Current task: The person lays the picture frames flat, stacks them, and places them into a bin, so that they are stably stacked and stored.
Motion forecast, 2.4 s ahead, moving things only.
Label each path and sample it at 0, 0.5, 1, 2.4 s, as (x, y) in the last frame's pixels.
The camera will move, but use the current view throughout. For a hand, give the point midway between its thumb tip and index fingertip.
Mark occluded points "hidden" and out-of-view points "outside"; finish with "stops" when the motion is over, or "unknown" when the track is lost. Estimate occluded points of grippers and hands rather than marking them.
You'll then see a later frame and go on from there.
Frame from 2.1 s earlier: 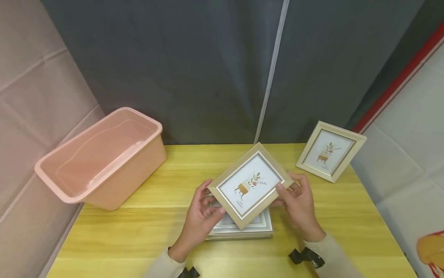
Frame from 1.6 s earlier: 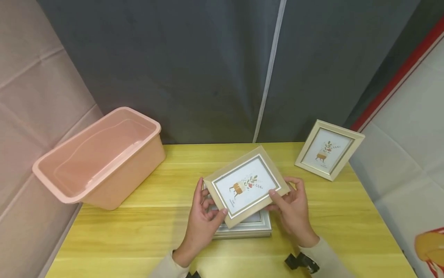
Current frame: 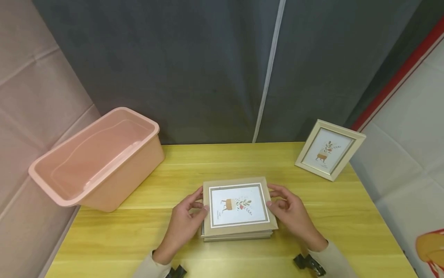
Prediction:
right hand: (268, 195) (266, 198) (265, 199) (336, 144)

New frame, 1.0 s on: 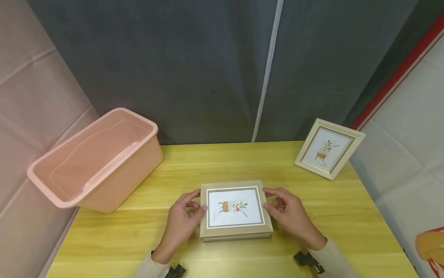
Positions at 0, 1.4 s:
right hand: (264, 199) (335, 143)

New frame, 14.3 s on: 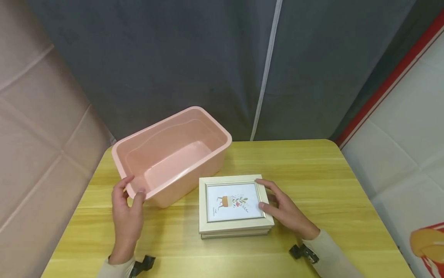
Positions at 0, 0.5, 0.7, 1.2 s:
left hand: (135, 184) (136, 185) (138, 195) (156, 212)

